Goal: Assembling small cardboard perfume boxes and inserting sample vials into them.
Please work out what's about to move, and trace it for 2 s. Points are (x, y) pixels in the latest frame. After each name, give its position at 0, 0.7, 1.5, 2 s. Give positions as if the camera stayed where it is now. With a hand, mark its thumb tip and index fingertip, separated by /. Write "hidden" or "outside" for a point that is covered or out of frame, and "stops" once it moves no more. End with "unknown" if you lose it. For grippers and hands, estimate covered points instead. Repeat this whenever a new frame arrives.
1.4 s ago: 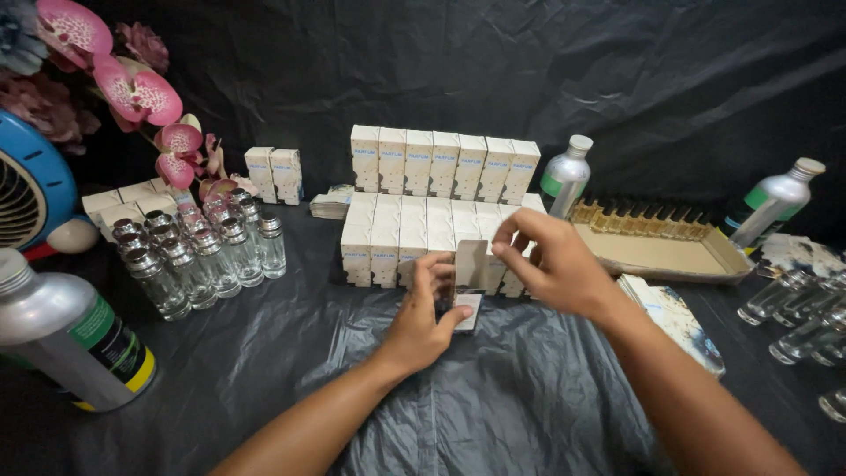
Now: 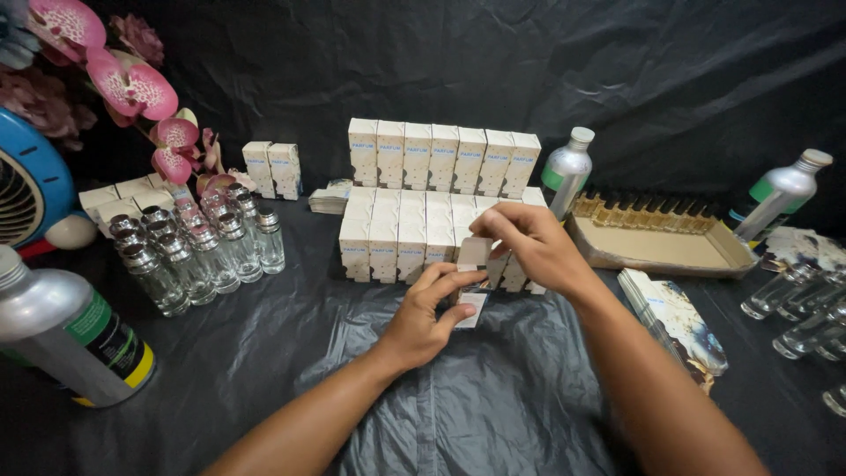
right hand: (485, 211)/(470, 229) (477, 242)/(469, 239) stops

